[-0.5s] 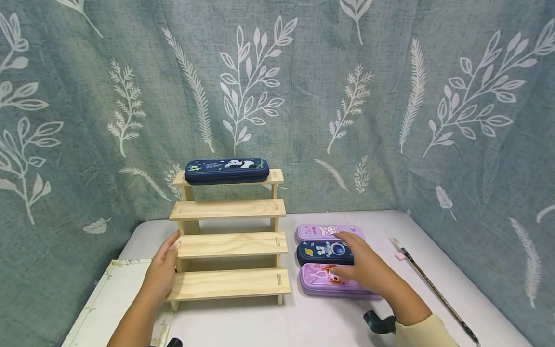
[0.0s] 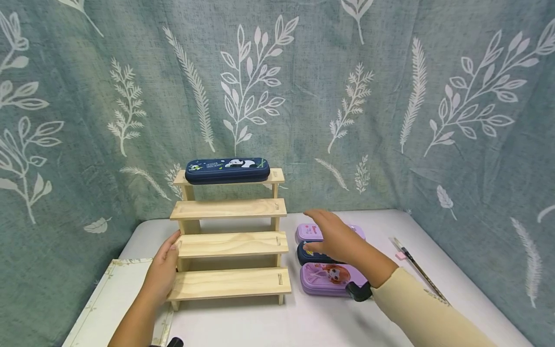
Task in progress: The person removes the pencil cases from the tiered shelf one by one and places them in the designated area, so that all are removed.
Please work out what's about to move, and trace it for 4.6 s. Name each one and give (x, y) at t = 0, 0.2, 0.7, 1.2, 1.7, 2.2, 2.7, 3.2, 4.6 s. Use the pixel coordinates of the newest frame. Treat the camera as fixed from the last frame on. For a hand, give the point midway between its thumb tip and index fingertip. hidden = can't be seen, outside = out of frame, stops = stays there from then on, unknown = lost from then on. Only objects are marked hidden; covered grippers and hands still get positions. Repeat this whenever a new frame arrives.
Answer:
navy panda pencil case: (227, 171) (227, 171) (227, 171) (227, 171) (226, 171) (225, 170) (227, 170) (231, 171) (247, 198)
right hand: (309, 227) (302, 219) (287, 196) (270, 179) (257, 165) (254, 165) (255, 167) (257, 170) (276, 197)

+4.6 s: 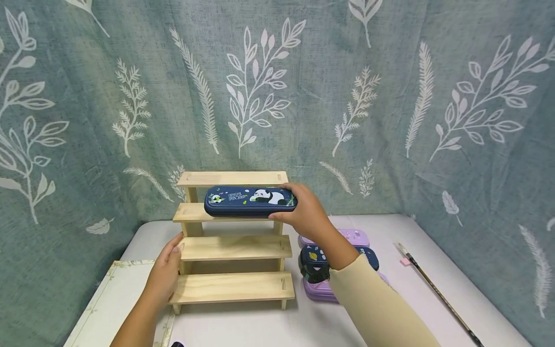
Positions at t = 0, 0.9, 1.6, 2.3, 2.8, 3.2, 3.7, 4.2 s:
navy panda pencil case: (251, 200) (275, 237) (300, 259) (334, 272) (347, 285) (352, 297) (356, 310) (359, 314)
right hand: (281, 200) (305, 234) (328, 255) (358, 272) (371, 283) (377, 292) (382, 303) (385, 309)

